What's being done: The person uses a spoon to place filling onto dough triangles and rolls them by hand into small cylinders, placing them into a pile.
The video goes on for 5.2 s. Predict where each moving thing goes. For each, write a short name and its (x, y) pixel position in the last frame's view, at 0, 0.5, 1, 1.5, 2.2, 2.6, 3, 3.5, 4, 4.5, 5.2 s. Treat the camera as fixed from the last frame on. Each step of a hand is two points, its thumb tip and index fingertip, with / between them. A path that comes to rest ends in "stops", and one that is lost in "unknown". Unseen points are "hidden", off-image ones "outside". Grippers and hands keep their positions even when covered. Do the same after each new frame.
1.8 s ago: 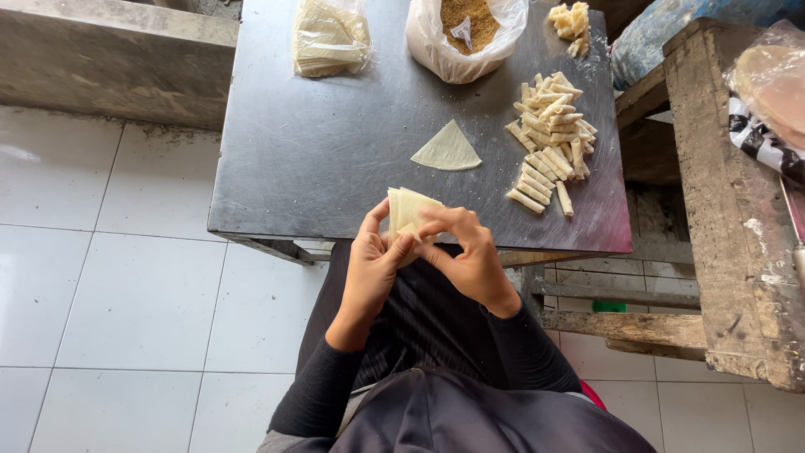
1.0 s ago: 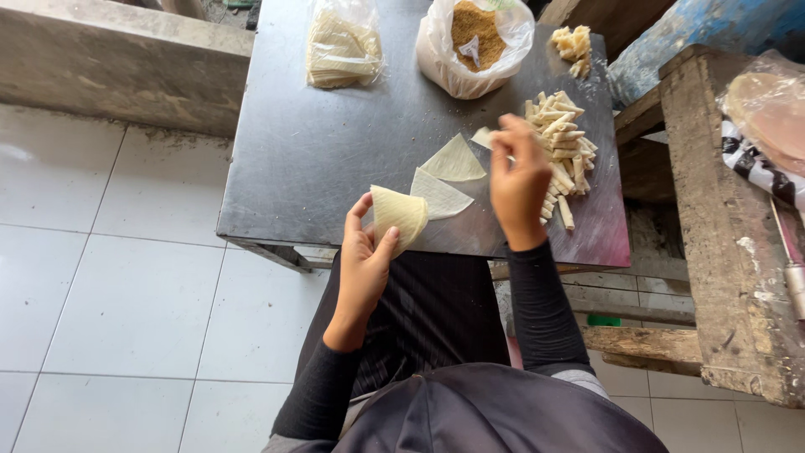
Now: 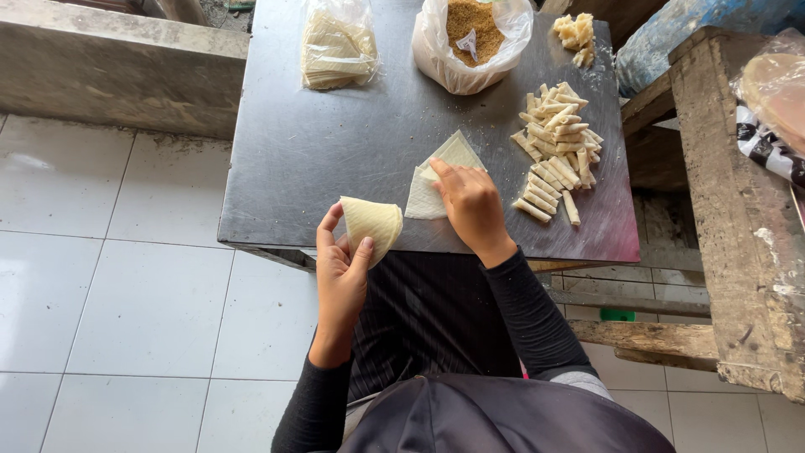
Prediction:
stack of dough triangles: (371, 225) (364, 225) (362, 225) (368, 227) (338, 174) stops
thin translucent dough triangle: (425, 198) (400, 194) (447, 185) (450, 173) (447, 174) (460, 174) (460, 172) (458, 174) (475, 192) (465, 176) (455, 172)
left hand: (368, 239)/(340, 203) (361, 239)/(332, 205) (359, 239)/(330, 205) (365, 241)/(338, 206) (329, 180)/(308, 144) (433, 191)/(417, 152) (435, 183)/(423, 149) (435, 185)/(421, 149) (465, 207)/(463, 175) (449, 191)/(437, 162) (440, 179)/(427, 160)
right hand: (436, 181)/(433, 159) (405, 200)/(399, 179) (475, 174)/(476, 166) (477, 168)/(480, 164) (481, 174)/(476, 156) (488, 168)/(486, 149) (482, 175)/(479, 159) (482, 174)/(480, 162) (475, 202)/(499, 163) (477, 187)/(487, 162) (478, 171)/(484, 160)

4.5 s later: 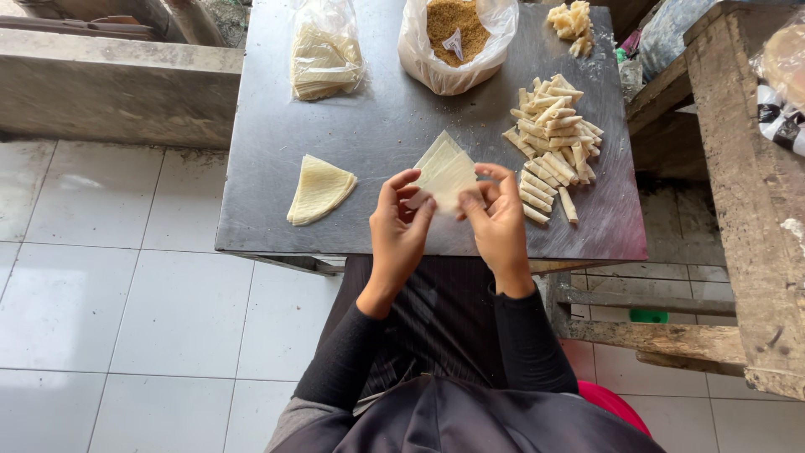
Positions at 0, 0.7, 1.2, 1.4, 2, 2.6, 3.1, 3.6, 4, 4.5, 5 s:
dough triangle wrapper: hidden hidden hidden hidden (308, 209) (436, 242) (450, 241) (449, 197) stops
left hand: (432, 200)/(418, 171) (426, 188)/(411, 169) (423, 187)/(407, 166) (424, 188)/(406, 167) (318, 222)/(302, 196) (447, 279)/(459, 256) (442, 230)/(451, 208) (429, 201)/(444, 180) (432, 210)/(439, 187) (428, 211)/(440, 190) (427, 215)/(440, 191)
right hand: (462, 193)/(473, 166) (466, 176)/(470, 165) (467, 178)/(472, 164) (466, 180)/(473, 165) (460, 187)/(473, 168) (479, 219)/(455, 201) (451, 244)/(465, 200) (471, 196)/(473, 172) (473, 198)/(474, 172) (478, 198)/(468, 175) (477, 200)/(466, 176)

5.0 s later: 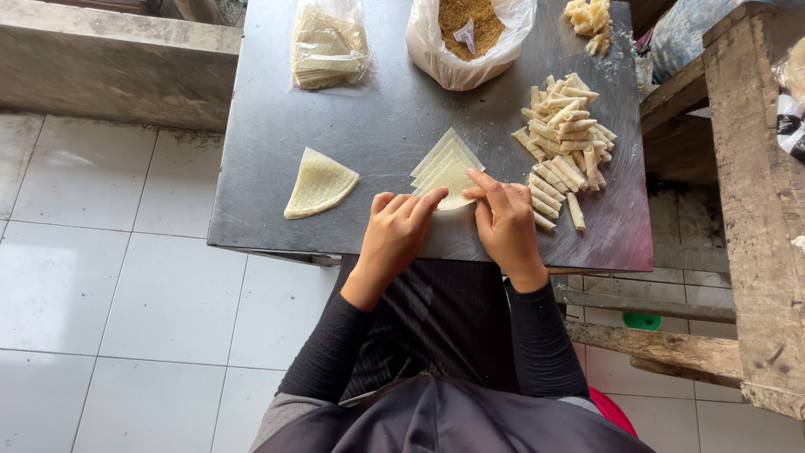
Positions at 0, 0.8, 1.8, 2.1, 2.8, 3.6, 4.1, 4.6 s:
left hand: (428, 210)/(442, 186) (452, 191)/(442, 159) (448, 189)/(422, 154) (449, 189)/(420, 155) unknown
right hand: (480, 196)/(470, 171) (624, 68)/(601, 36) (508, 180)/(471, 161) (490, 178)/(458, 165) (480, 176)/(450, 159) (491, 136)/(455, 122) (483, 136)/(446, 122) (474, 139)/(448, 120)

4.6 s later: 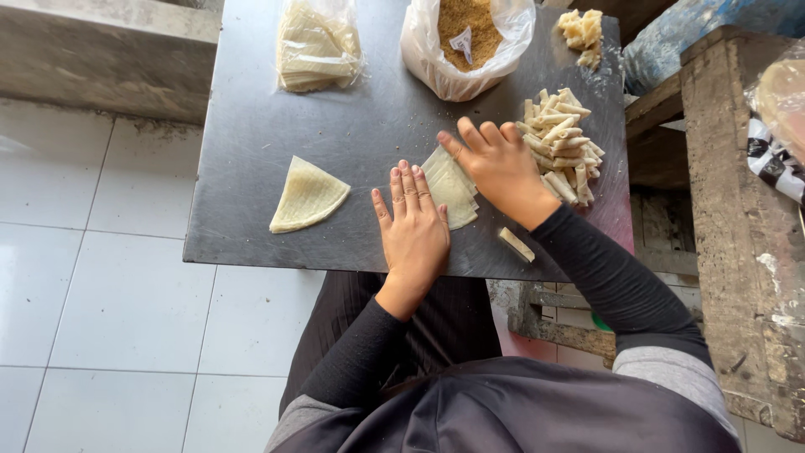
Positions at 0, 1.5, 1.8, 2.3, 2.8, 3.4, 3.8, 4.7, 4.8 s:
small plastic spoon: (462, 43) (462, 43) (462, 43) (462, 43) (462, 43) (462, 43) (464, 41) (460, 27) (470, 27)
small rolled dough cylinder: (516, 244) (516, 244) (516, 244) (516, 243) (517, 242) (531, 221) stops
left hand: (442, 205)/(414, 169) (443, 205)/(415, 169) (444, 206)/(416, 170) (443, 205)/(416, 169) (444, 204)/(417, 168) (442, 207)/(413, 168) (416, 212)/(395, 176) stops
right hand: (468, 155)/(443, 134) (486, 157)/(457, 135) (490, 173)/(465, 150) (471, 198)/(442, 179) (515, 251)/(528, 204) (552, 187)/(570, 144) (469, 56)/(479, 7) (475, 21)/outside (486, 21)/outside

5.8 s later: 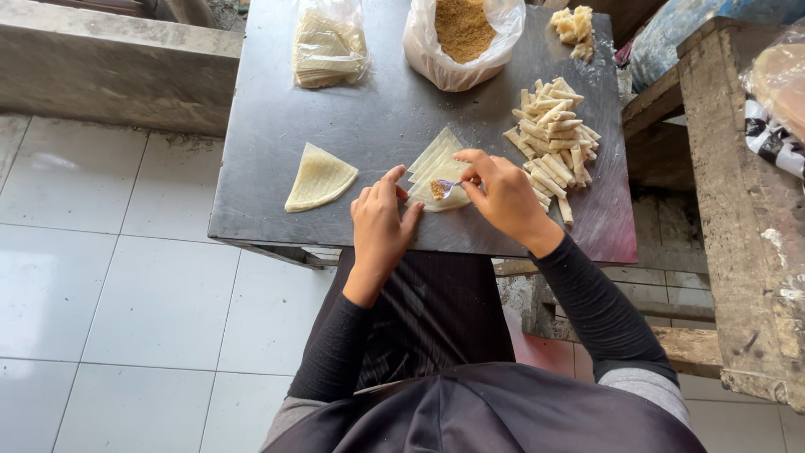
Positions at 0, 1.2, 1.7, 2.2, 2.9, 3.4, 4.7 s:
small plastic spoon: (444, 187) (487, 131) (463, 31) (466, 38) stops
left hand: (420, 204)/(400, 167) (419, 206)/(402, 170) (422, 203)/(399, 166) (426, 205)/(401, 170) (449, 209)/(451, 176) (440, 195)/(446, 173) (450, 184)/(452, 164)
right hand: (464, 181)/(458, 156) (504, 119)/(502, 104) (475, 33)/(488, 3) (471, 194)/(487, 168) (467, 199)/(479, 170) (452, 204)/(463, 163) (460, 182)/(460, 148)

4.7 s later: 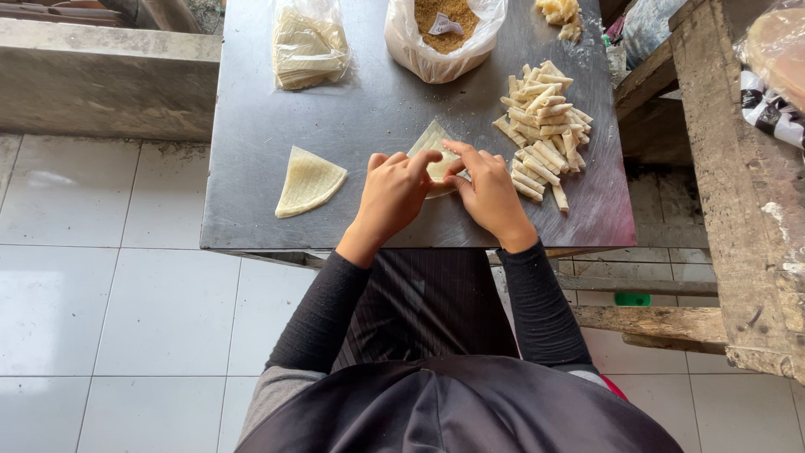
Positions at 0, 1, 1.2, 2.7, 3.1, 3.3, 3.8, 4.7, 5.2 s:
small plastic spoon: (444, 25) (444, 25) (444, 25) (444, 25) (444, 25) (444, 25) (444, 25) (444, 25) (430, 38)
left hand: (437, 179)/(437, 158) (440, 178)/(420, 144) (435, 178)/(423, 141) (429, 175)/(422, 147) (432, 171)/(428, 154) (424, 162)/(411, 140) (415, 179)/(384, 139) (422, 186)/(398, 151) (414, 184)/(390, 151)
right hand: (447, 176)/(443, 141) (447, 177)/(463, 137) (448, 178)/(460, 136) (447, 177)/(448, 141) (448, 174)/(447, 145) (444, 165)/(454, 127) (439, 164)/(439, 122) (512, 92)/(517, 67) (450, 21)/(444, 21)

